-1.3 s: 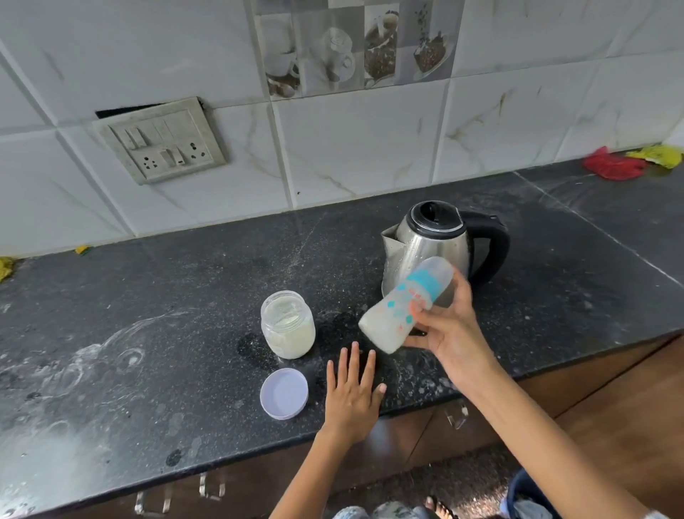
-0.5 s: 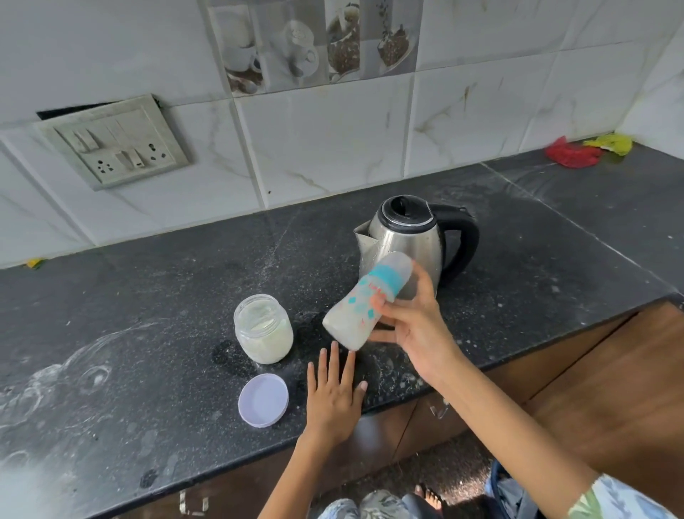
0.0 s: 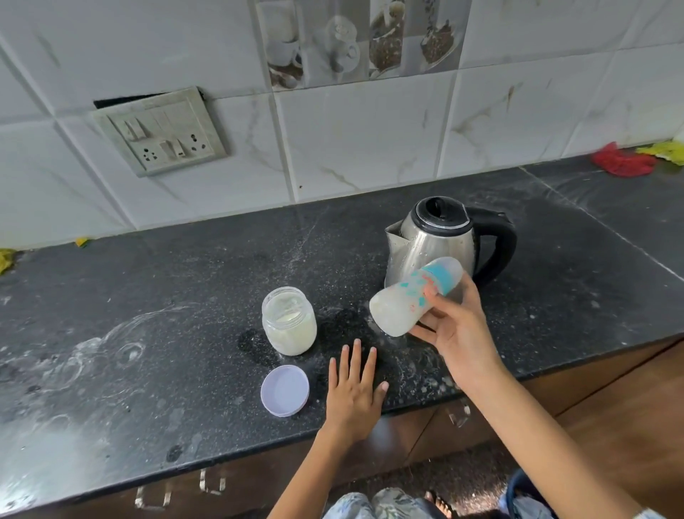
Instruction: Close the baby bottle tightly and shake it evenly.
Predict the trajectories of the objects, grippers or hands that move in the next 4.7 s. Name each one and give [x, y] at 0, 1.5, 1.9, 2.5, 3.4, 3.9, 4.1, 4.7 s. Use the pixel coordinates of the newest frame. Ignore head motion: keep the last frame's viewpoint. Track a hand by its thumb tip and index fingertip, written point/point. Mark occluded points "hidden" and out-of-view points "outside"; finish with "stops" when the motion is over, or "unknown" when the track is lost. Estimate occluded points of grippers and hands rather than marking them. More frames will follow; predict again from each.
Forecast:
baby bottle with blue collar: [415, 296] [400, 316] [384, 334] [403, 316] [415, 301] [393, 335] [401, 306] [410, 301]
left hand: [380, 371]/[369, 353] [377, 379]/[368, 369] [380, 375]/[372, 351] [381, 383]/[369, 358] stops
right hand: [414, 307]/[428, 270] [395, 333]/[415, 271] [401, 313]/[409, 277] [417, 302]/[438, 262] [421, 297]/[428, 272] [413, 314]/[417, 279] [405, 311]/[413, 274] [410, 299]/[388, 303]

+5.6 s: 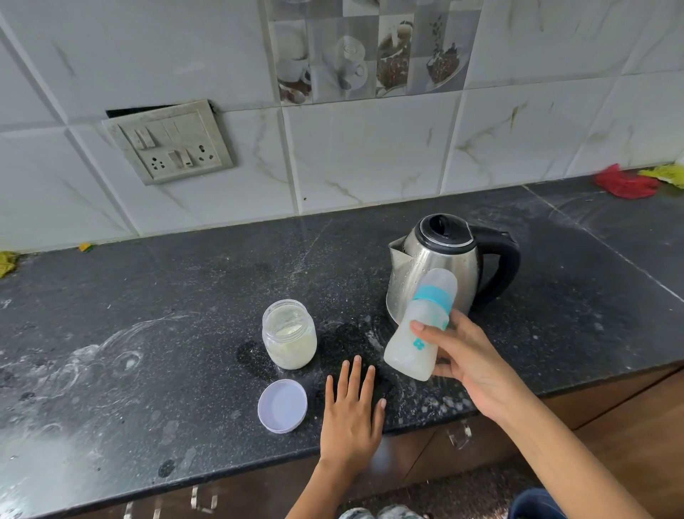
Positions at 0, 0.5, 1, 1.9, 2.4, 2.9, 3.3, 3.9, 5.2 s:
baby bottle with blue collar: [421, 325] [419, 319] [396, 337] [395, 333] [409, 332] [380, 360] [400, 328] [395, 342] [427, 315]
right hand: [414, 327]/[414, 311] [424, 312]/[411, 304] [386, 346]/[427, 284] [391, 347]/[416, 296] [399, 343]/[430, 304] [388, 349]/[407, 302] [399, 325]/[415, 290] [404, 337]/[414, 304] [429, 298]/[432, 291]

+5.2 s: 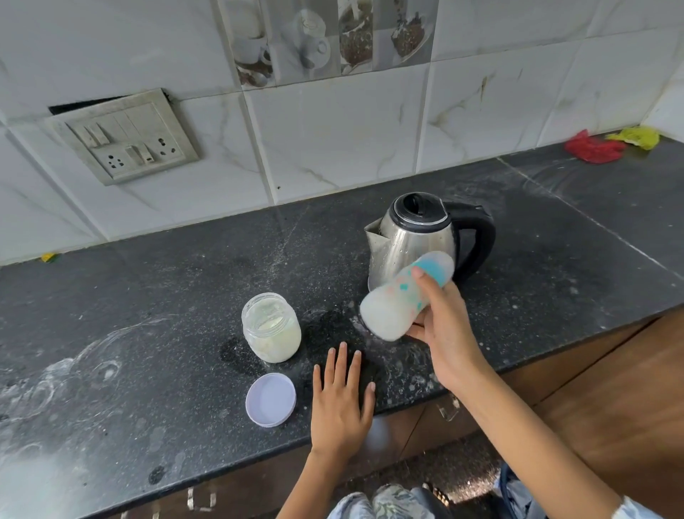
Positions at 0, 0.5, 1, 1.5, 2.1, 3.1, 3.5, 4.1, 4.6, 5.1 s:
baby bottle with blue collar: [406, 296] [358, 350] [388, 324] [397, 331] [397, 321] [370, 317] [380, 288] [392, 280] [373, 313] [386, 293]
right hand: [406, 280]/[409, 271] [354, 330]/[362, 302] [401, 286]/[380, 297] [394, 307]/[381, 306] [395, 299]/[377, 298] [371, 319]/[398, 256] [367, 312]/[393, 253] [381, 290]/[397, 252] [371, 311]/[395, 254] [375, 309]/[396, 254]

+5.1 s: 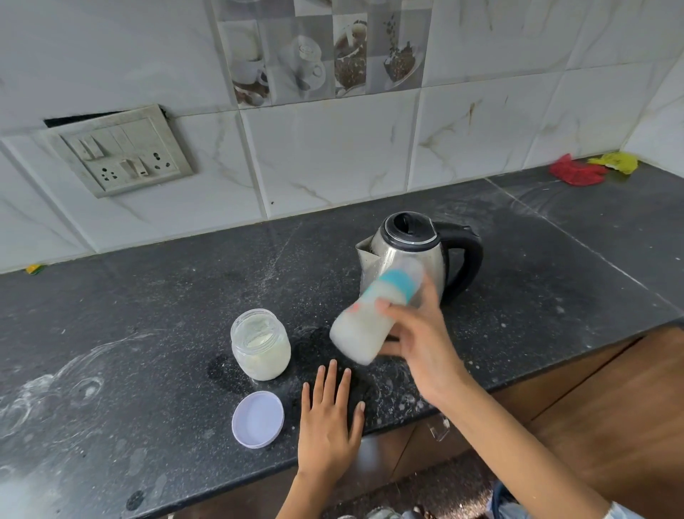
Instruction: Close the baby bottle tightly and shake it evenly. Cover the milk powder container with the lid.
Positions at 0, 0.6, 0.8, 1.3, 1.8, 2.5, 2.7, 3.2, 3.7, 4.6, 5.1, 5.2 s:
baby bottle with blue collar: [375, 311] [394, 299] [363, 345] [395, 319] [374, 329] [397, 305] [352, 349] [386, 353] [376, 360] stops
round lavender jar lid: [258, 419] [258, 419] [258, 419] [258, 419] [258, 419] [258, 419] [258, 419] [258, 419] [258, 419] [275, 385] [257, 323] [255, 324]
left hand: [358, 407]/[347, 376] [358, 405]/[346, 377] [358, 406]/[346, 379] [359, 406]/[347, 379] [358, 405]/[347, 380] [357, 404]/[346, 377] [358, 406]/[345, 377] [359, 402]/[346, 374] [340, 402]/[328, 373] [292, 399]/[251, 375] [284, 352]/[238, 328] [278, 348]/[242, 326]
right hand: [365, 328]/[386, 273] [391, 301]/[398, 272] [377, 319]/[381, 284] [396, 289]/[386, 276] [384, 296]/[398, 267] [390, 286]/[417, 261] [346, 341]/[367, 285] [366, 372]/[397, 322] [366, 373]/[383, 343] [285, 363]/[271, 369] [245, 345]/[250, 305] [243, 347]/[244, 307]

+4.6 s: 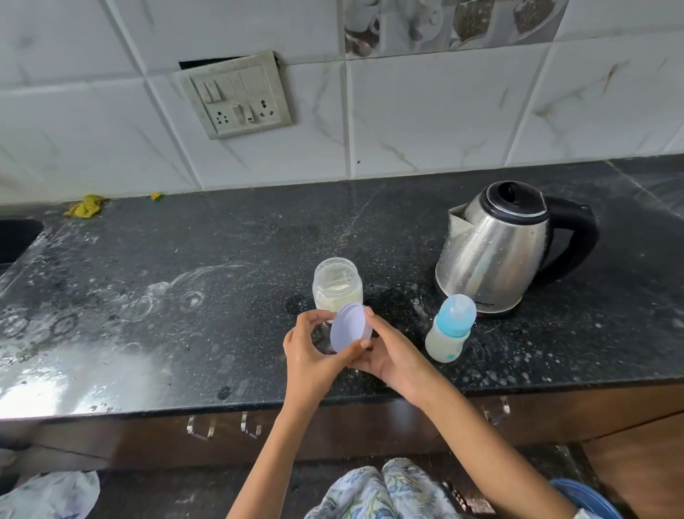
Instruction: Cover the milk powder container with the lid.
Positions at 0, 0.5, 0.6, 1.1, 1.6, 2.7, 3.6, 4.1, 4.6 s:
baby bottle with blue collar: [450, 329] [450, 329] [450, 329] [450, 329] [450, 329] [450, 329] [450, 329] [449, 330] [428, 292]
round lavender jar lid: [351, 327] [339, 270] [336, 270] [330, 274] [332, 273] [335, 274] stops
left hand: [367, 341]/[332, 313] [363, 300]/[321, 272] [357, 295]/[325, 270] [344, 294]/[323, 273] [347, 294]/[322, 273] [348, 291]/[322, 269] [338, 291]/[323, 275] [345, 285]/[337, 270] [344, 288]/[345, 277]
right hand: [363, 309]/[348, 313] [327, 287]/[335, 252] [324, 288]/[328, 253] [319, 292]/[328, 257] [313, 293]/[343, 268] [326, 294]/[334, 263] [320, 290]/[325, 264] [435, 313]/[425, 291] [424, 290]/[423, 259]

